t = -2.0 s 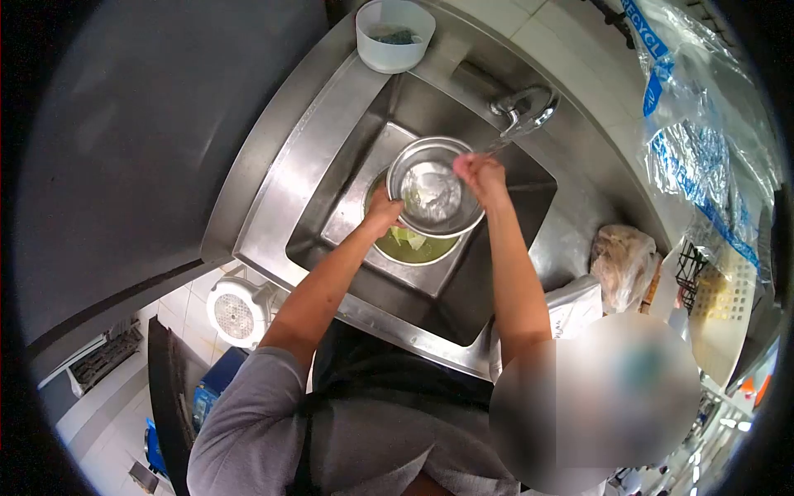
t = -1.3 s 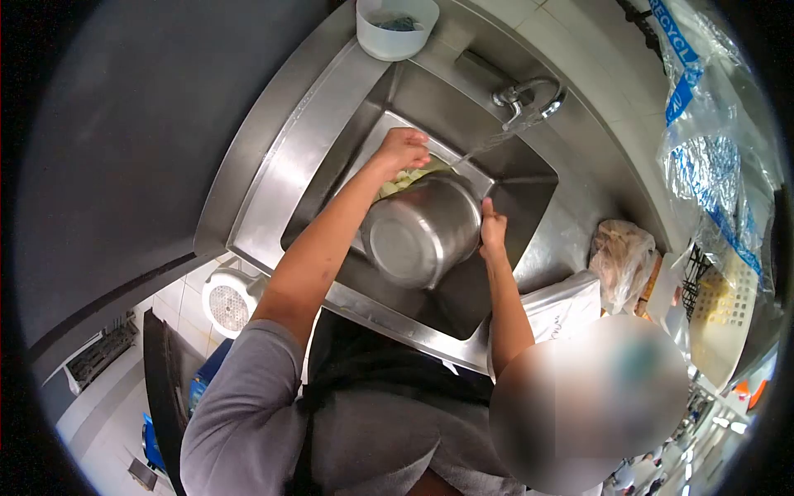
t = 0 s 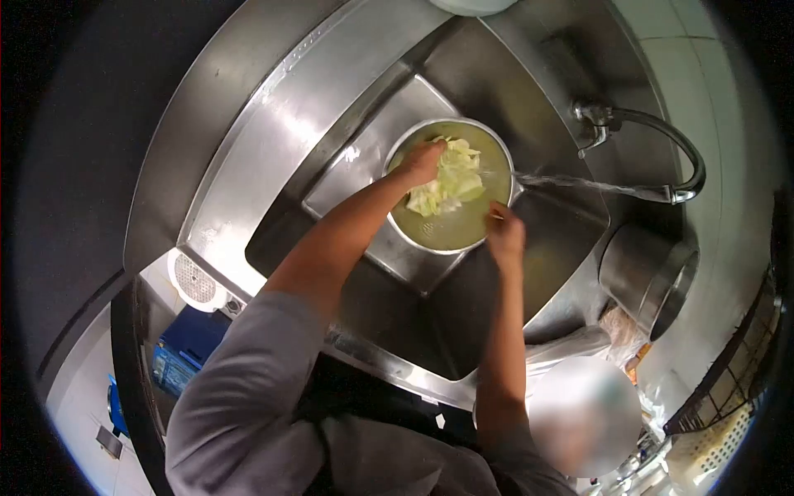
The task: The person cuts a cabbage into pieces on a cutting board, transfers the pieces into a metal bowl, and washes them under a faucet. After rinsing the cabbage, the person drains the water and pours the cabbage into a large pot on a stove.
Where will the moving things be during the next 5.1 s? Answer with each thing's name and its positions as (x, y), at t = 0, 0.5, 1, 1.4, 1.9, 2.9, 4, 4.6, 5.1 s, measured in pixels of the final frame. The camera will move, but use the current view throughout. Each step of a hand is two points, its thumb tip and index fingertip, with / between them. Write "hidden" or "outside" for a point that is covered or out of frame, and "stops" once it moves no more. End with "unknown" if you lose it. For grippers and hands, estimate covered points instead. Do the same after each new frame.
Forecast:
cut cabbage pieces: (447, 179) (434, 176) (429, 185) (435, 188) (432, 188) (424, 187) (409, 177) (411, 181) (414, 181)
round metal colander: (449, 186) (434, 177) stops
left hand: (435, 168)/(443, 154) (432, 174)/(428, 160) (435, 157)/(428, 136) (460, 163)/(463, 151) (453, 165)/(455, 151) (449, 187)/(459, 174) (436, 185)/(434, 178) (434, 185)/(436, 171) (417, 177)/(416, 162)
right hand: (491, 218)/(497, 203) (433, 178)/(440, 165) (437, 169)/(442, 157) (463, 164)/(459, 160) (464, 175)/(460, 167) (460, 176)/(452, 174) (444, 183)/(445, 174) (435, 187)/(437, 174) (452, 180)/(453, 166)

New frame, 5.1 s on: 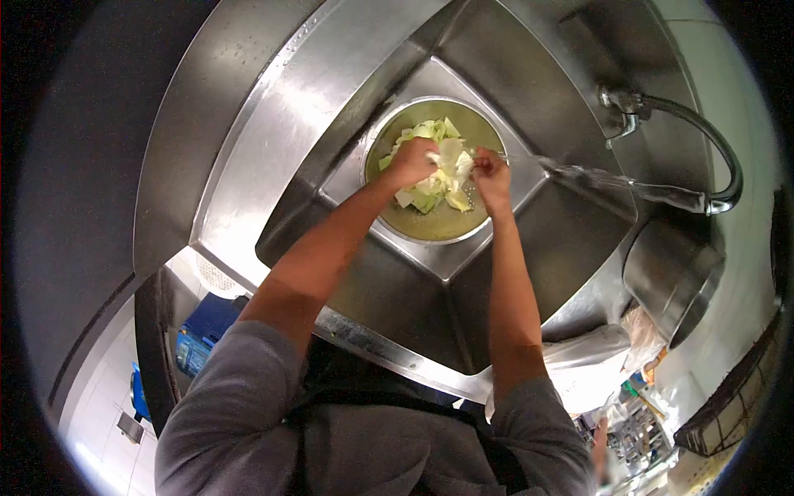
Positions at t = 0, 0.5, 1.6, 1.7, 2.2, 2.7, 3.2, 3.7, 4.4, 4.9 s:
cut cabbage pieces: (434, 167) (439, 167) (443, 159) (447, 155) (457, 153) (446, 151) (449, 152) (442, 159) (452, 154) (449, 155)
left hand: (435, 164)/(434, 148) (437, 152)/(431, 142) (446, 179)/(429, 150) (454, 177)/(440, 148) (448, 158)/(448, 136) (478, 160)/(476, 157) (431, 144)/(421, 138) (447, 134)/(441, 117) (441, 171)/(440, 146) (460, 177)/(469, 147)
right hand: (473, 167)/(474, 152) (448, 160)/(460, 148) (439, 184)/(456, 173) (443, 175)/(452, 164) (479, 173)/(491, 148) (478, 167)/(487, 159) (483, 172)/(489, 166) (461, 141)/(462, 133) (450, 177)/(456, 169) (469, 160)/(473, 156)

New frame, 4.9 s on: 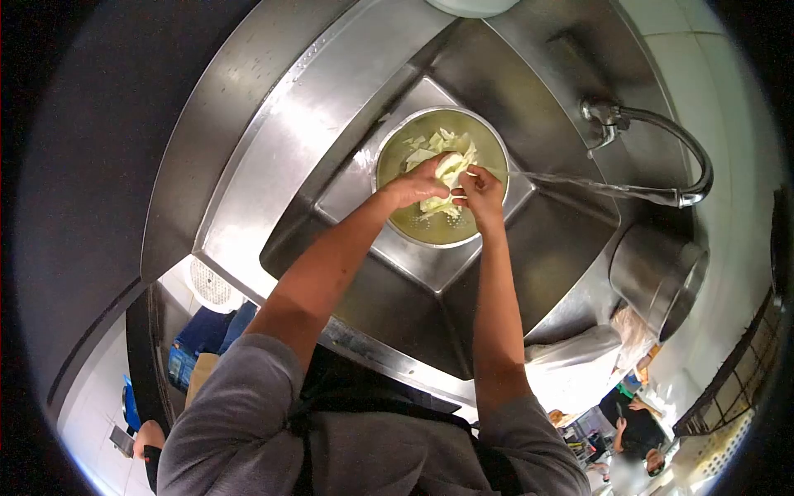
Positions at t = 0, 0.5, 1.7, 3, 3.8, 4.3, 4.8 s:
left hand: (452, 190)/(460, 162) (462, 195)/(461, 174) (426, 169)/(428, 158) (446, 189)/(443, 193) (441, 169)/(433, 149) (454, 180)/(452, 165) (453, 195)/(459, 182)
right hand: (461, 174)/(463, 170) (467, 182)/(464, 178) (450, 183)/(453, 168) (446, 195)/(451, 189) (452, 175)/(458, 165) (453, 188)/(457, 180) (457, 190)/(462, 183)

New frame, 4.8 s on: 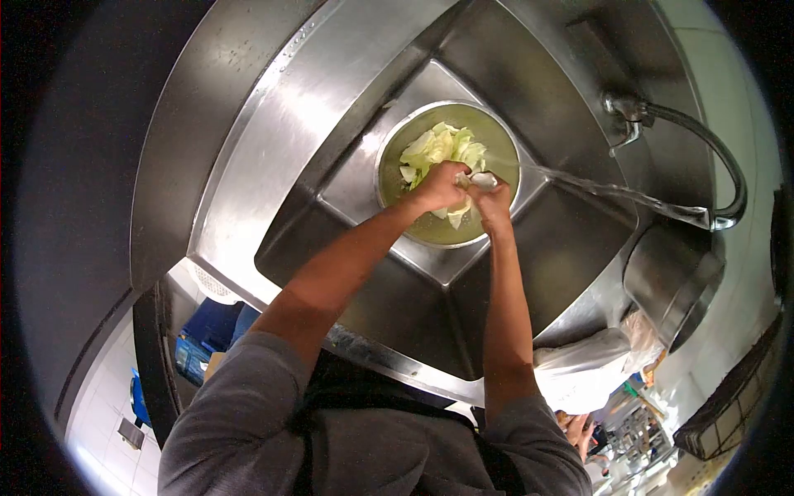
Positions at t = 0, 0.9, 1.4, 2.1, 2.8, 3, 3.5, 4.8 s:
cut cabbage pieces: (443, 166) (453, 155) (448, 149) (451, 152) (449, 153) (457, 166) (492, 196) (444, 168)
left hand: (462, 188)/(468, 174) (435, 138)/(432, 123) (450, 178)/(445, 182) (439, 163)/(430, 156) (453, 151)/(444, 148) (470, 181)/(465, 175) (532, 249)/(529, 234) (485, 229)/(483, 213)
right hand: (467, 182)/(472, 175) (459, 197)/(467, 184) (445, 192)/(449, 177) (470, 176)/(480, 163) (462, 155)/(467, 146) (478, 184)/(483, 174) (529, 245)/(535, 229) (565, 288)/(557, 275)

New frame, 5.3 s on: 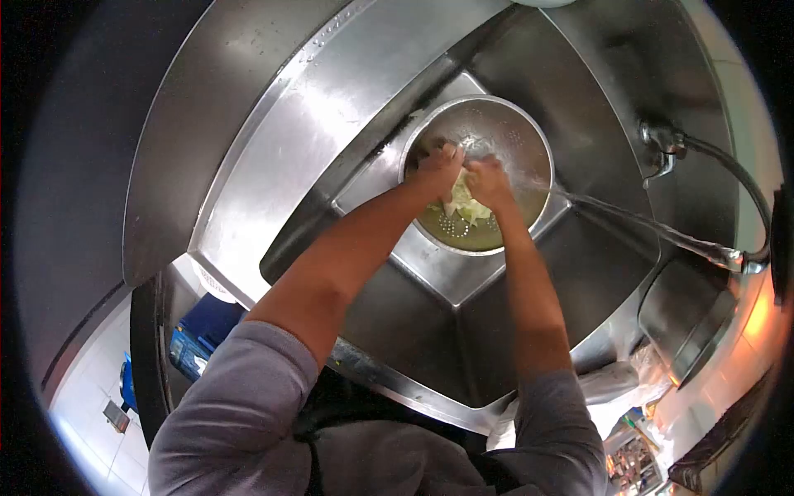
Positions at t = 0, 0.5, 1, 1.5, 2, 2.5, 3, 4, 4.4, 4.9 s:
cut cabbage pieces: (462, 198) (463, 211) (683, 318) (478, 244) (462, 197) (472, 199) (471, 214) (459, 193) (451, 225) (475, 196)
left hand: (446, 191)/(460, 150) (472, 207)/(475, 183) (664, 352)/(669, 325) (697, 369)/(711, 359) (430, 200)/(430, 192) (475, 195)/(474, 191) (477, 210)/(478, 212) (444, 192)/(439, 183) (445, 206)/(441, 200) (468, 195)/(463, 196)
right hand: (464, 180)/(468, 163) (486, 188)/(472, 186) (666, 338)/(657, 314) (722, 368)/(723, 358) (453, 205)/(471, 182) (468, 213)/(472, 188) (469, 226)/(474, 199) (486, 193)/(489, 180) (462, 228)/(464, 211) (460, 197)/(466, 183)

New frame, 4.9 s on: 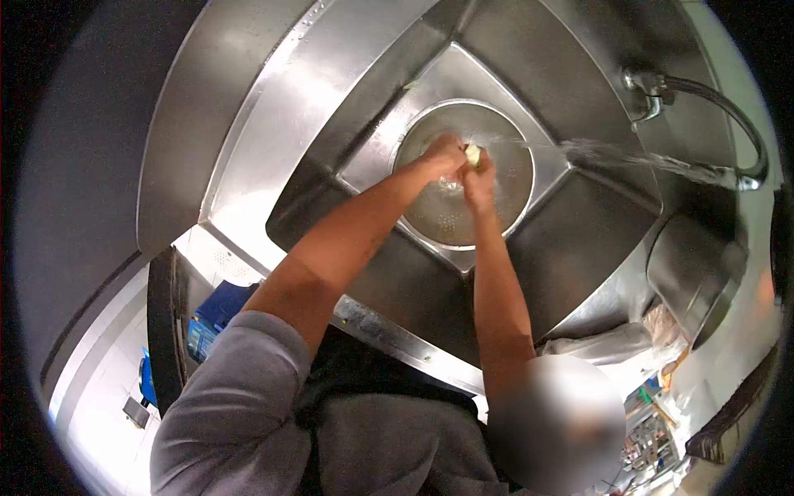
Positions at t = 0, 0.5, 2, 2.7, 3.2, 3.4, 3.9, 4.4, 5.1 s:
deep stainless steel pot: (695, 279) (695, 279) (555, 382) (436, 472) (424, 463) (421, 477) (424, 477) (437, 489) outside
cut cabbage pieces: (471, 155) (615, 259) outside outside outside outside outside outside hidden
left hand: (467, 158)/(462, 160) (559, 150)/(559, 143) (612, 219)/(610, 217) (622, 265)/(627, 260) outside outside/(455, 495) (446, 493)/(451, 490) outside outside
right hand: (458, 159)/(463, 146) (591, 245)/(600, 226) (565, 485)/(566, 484) outside (413, 489)/(412, 487) outside (413, 487)/(417, 491) outside outside

